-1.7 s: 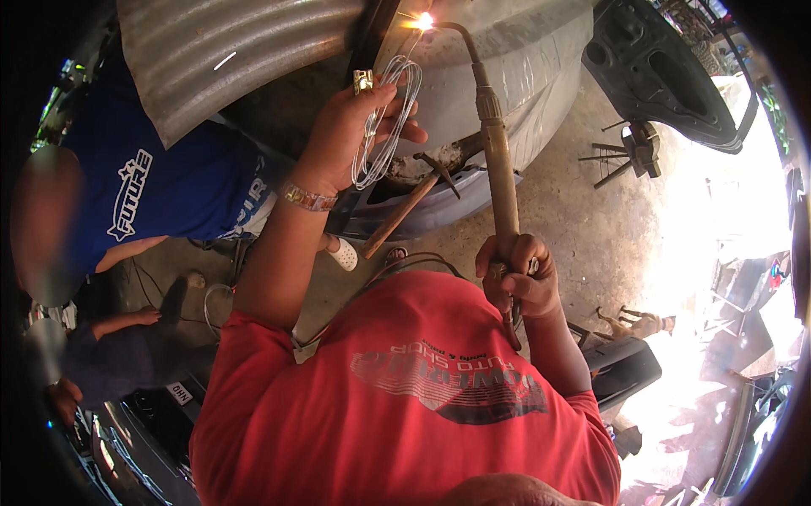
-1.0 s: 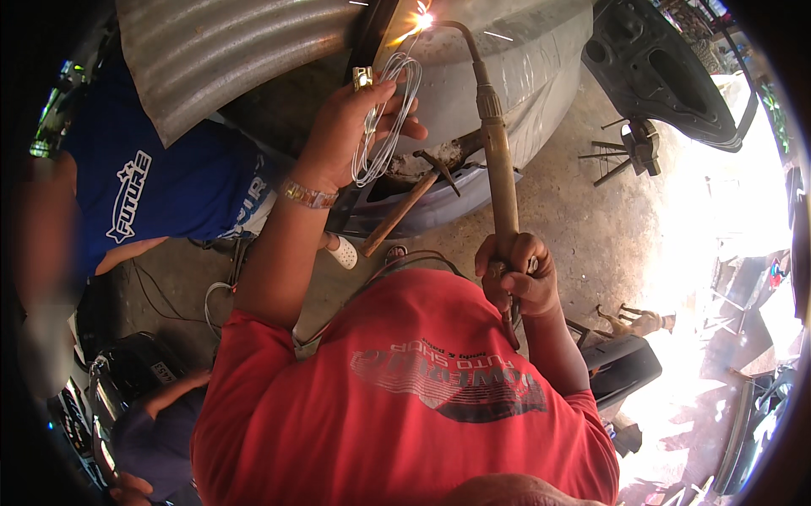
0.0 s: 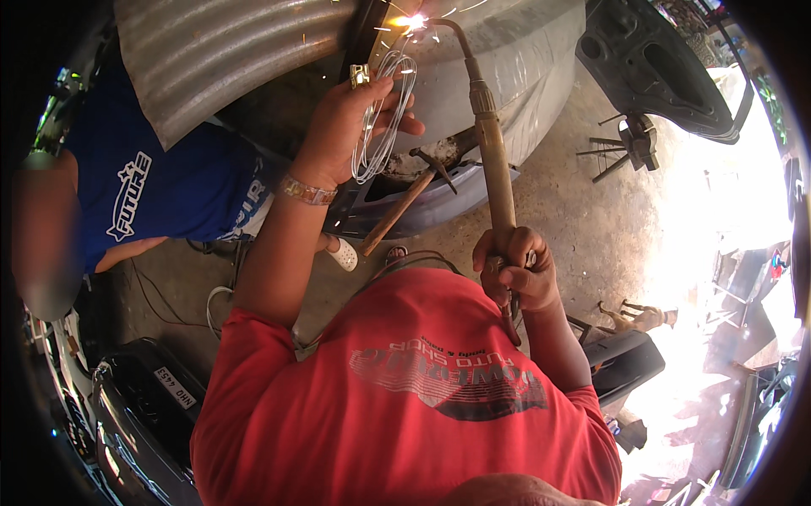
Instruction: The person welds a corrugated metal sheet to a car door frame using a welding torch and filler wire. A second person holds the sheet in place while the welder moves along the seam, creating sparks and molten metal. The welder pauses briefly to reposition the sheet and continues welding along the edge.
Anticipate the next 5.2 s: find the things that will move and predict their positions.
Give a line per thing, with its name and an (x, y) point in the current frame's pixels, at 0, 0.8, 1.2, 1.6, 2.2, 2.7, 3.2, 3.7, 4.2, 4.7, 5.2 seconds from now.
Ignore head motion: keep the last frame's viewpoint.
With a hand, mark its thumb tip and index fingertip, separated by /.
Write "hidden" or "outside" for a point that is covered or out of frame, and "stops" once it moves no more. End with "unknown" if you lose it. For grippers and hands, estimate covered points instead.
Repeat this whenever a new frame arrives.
brass gas welding torch: (494, 159) (497, 164) (495, 164) (495, 164) (495, 165) (495, 162) (495, 161) (575, 175) (656, 221) (657, 251) (640, 250)
coiled silver filler wire: (383, 114) (387, 115) (386, 115) (386, 114) (387, 112) (385, 141) (376, 216) (360, 187) (341, 152) (319, 109) (334, 92)
wooden-handled hammer: (403, 205) (403, 205) (403, 205) (403, 205) (403, 205) (403, 205) (407, 202) (413, 191) (447, 200) (355, 53) (367, 48)
left hand: (386, 82)/(405, 78) (391, 82)/(409, 80) (388, 83)/(409, 80) (388, 81)/(409, 78) (388, 78)/(409, 77) (380, 115)/(402, 116) (384, 225)/(378, 200) (394, 219)/(393, 204) (407, 229)/(432, 194) (322, 98)/(336, 57) (324, 82)/(355, 44)
right hand: (504, 275)/(518, 268) (507, 278)/(520, 273) (503, 278)/(518, 273) (504, 279)/(518, 272) (505, 278)/(518, 271) (503, 275)/(517, 269) (503, 272)/(517, 266) (559, 294)/(569, 289) (614, 325)/(614, 322) (616, 347)/(614, 337) (606, 341)/(603, 333)

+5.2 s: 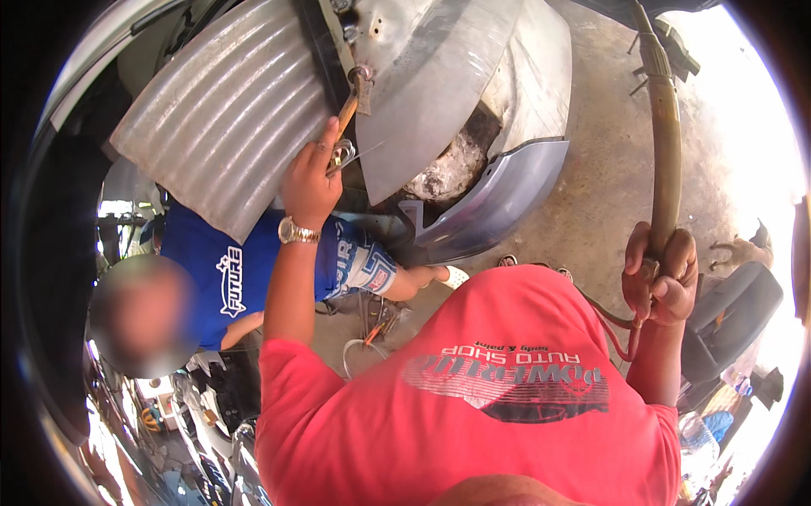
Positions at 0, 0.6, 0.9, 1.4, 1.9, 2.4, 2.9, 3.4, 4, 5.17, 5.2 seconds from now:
brass gas welding torch: (667, 158) (673, 162) (674, 163) (683, 167) (676, 160) (716, 133) (711, 151) (697, 107) (523, 6) (445, 12) (445, 13)
coiled silver filler wire: (342, 156) (335, 160) (342, 151) (342, 153) (345, 152) (446, 225) (458, 207) (476, 258) (445, 220) (325, 23) (326, 23)
wooden-handled hammer: (347, 111) (336, 106) (344, 108) (340, 110) (342, 111) (446, 199) (451, 188) (433, 204) stops
left hand: (333, 151)/(332, 116) (336, 147)/(328, 113) (336, 148)/(333, 115) (338, 149)/(329, 122) (341, 154)/(331, 124) (433, 236)/(442, 199) (451, 224)/(447, 188) (496, 260)/(497, 232) (457, 250)/(444, 215) (310, 33)/(311, 20) (311, 33)/(311, 20)
right hand: (665, 286)/(668, 277) (666, 298)/(669, 288) (667, 300)/(670, 290) (679, 302)/(679, 293) (673, 302)/(675, 291) (707, 295)/(707, 284) (709, 303)/(708, 292) (726, 258)/(725, 248) (595, 130)/(622, 125) (511, 105)/(534, 96) (511, 106)/(535, 96)

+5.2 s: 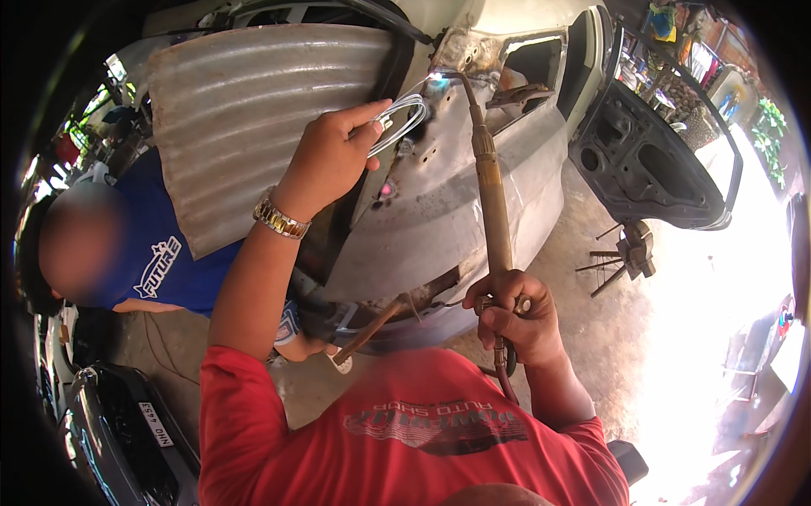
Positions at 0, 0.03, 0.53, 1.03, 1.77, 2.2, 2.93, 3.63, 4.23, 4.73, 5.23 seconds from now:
left hand: (379, 126)/(387, 106) (380, 126)/(388, 106) (386, 131)/(394, 112) (385, 133)/(392, 111) (385, 131)/(393, 110) (386, 130)/(394, 109) (389, 126)/(397, 107) (393, 126)/(401, 106) stops

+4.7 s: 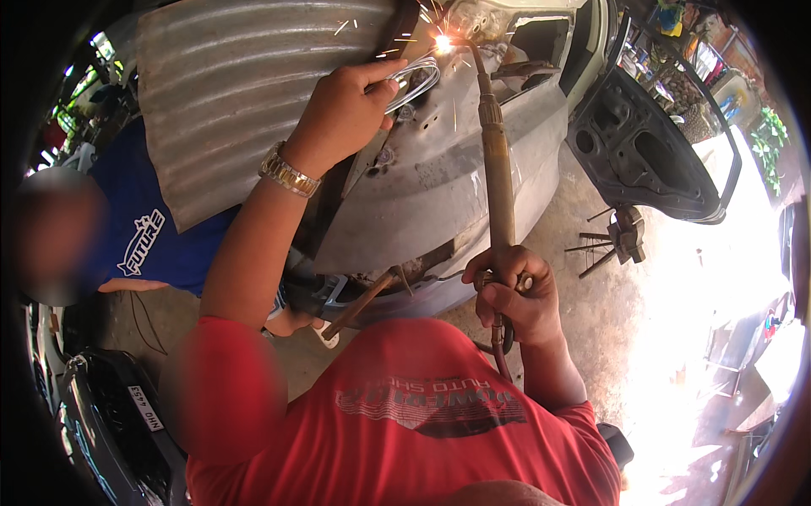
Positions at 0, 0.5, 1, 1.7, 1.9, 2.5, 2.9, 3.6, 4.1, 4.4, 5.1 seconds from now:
brass gas welding torch: (498, 177) (499, 178) (497, 176) (495, 173) (495, 173) (495, 174) (495, 175) (495, 173) (494, 175) (495, 175) (576, 185)
coiled silver filler wire: (412, 83) (415, 82) (414, 81) (411, 79) (412, 79) (413, 78) (414, 79) (414, 77) (413, 78) (411, 79) (325, 117)
left hand: (394, 85)/(403, 69) (399, 83)/(409, 69) (398, 81)/(407, 66) (394, 78)/(404, 62) (394, 79)/(405, 62) (395, 80)/(405, 64) (397, 78)/(407, 63) (397, 76)/(407, 61) (397, 77)/(406, 62) (394, 76)/(404, 60) (290, 138)/(301, 97)
right hand: (486, 289)/(510, 292) (486, 288)/(509, 292) (487, 287)/(509, 292) (485, 285)/(507, 290) (485, 284)/(507, 289) (485, 286)/(506, 288) (485, 286)/(505, 287) (487, 284)/(507, 290) (487, 287)/(507, 291) (486, 287)/(505, 289) (559, 330)/(572, 320)

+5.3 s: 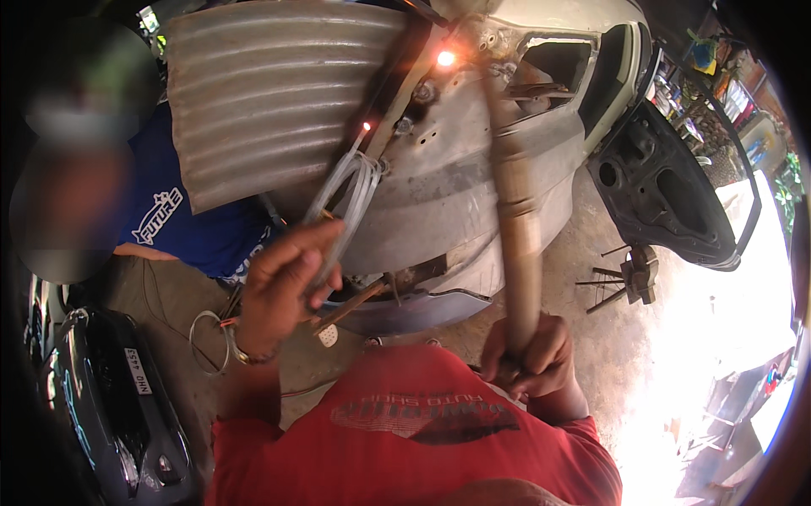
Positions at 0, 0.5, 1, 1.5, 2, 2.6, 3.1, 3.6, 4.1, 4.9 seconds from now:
brass gas welding torch: (518, 228) (291, 391) (277, 439) (287, 437) (321, 429) (355, 450) (348, 434) (342, 436) (358, 463) (397, 473)
coiled silver filler wire: (342, 202) (304, 337) (247, 417) (265, 426) (295, 425) (333, 451) (323, 433) (330, 430) (340, 463) (375, 473)
wooden-handled hammer: (355, 302) (355, 302) (351, 302) (395, 330) (414, 304) (483, 74) (483, 68) (531, 80) (414, 312) (392, 276)
left hand: (312, 260)/(331, 222) (279, 367)/(300, 381) (248, 430)/(255, 429) (264, 426)/(271, 428) (292, 422)/(301, 425) (329, 449)/(337, 450) (318, 433)/(327, 434) (335, 425)/(343, 424) (346, 456)/(354, 453) (379, 471)/(383, 470)
right hand: (517, 388)/(533, 379) (376, 435)/(338, 406) (333, 319)/(348, 295) (407, 353)/(404, 333) (460, 317)/(429, 295) (513, 111)/(492, 74) (525, 111)/(502, 76) (562, 123)/(546, 96) (454, 305)/(418, 305) (422, 291)/(395, 269)

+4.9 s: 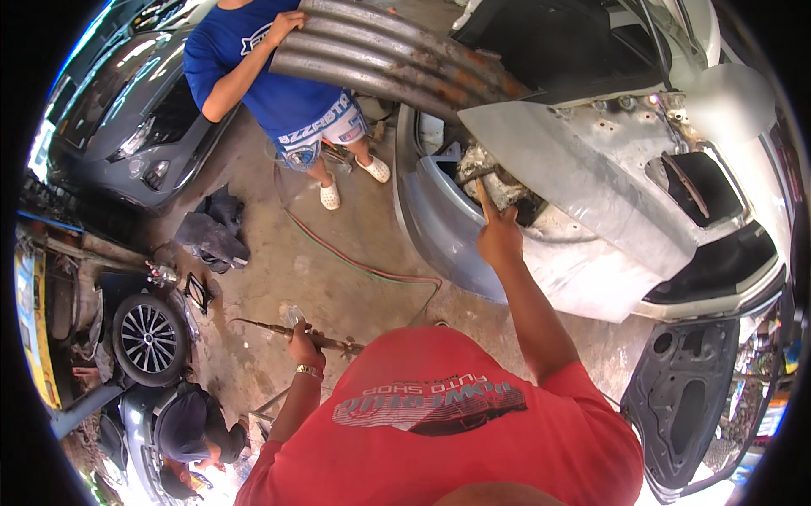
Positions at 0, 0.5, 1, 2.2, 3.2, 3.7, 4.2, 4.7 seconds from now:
brass gas welding torch: (308, 336) (304, 345) (312, 309) (562, 247) (547, 235) (489, 281) (483, 313) (477, 329)
coiled silver filler wire: (295, 318) (287, 321) (284, 292) (376, 345) (356, 350) (371, 354) (376, 349) (373, 332)
wooden-handled hammer: (484, 197) (490, 198) (485, 222) stops
left hand: (300, 318)/(303, 323) (296, 325)/(301, 328) (291, 293)/(305, 299) (381, 365)/(360, 342) (356, 373)/(341, 350) (371, 379)/(356, 358) (363, 374)/(355, 358) (339, 353)/(339, 339)
right hand: (489, 232)/(489, 198) (492, 225)/(503, 189) (390, 345)/(371, 324) (555, 330)/(546, 314) (527, 335)/(517, 307) (501, 357)/(494, 337) (506, 352)/(507, 342) (500, 355)/(507, 350)

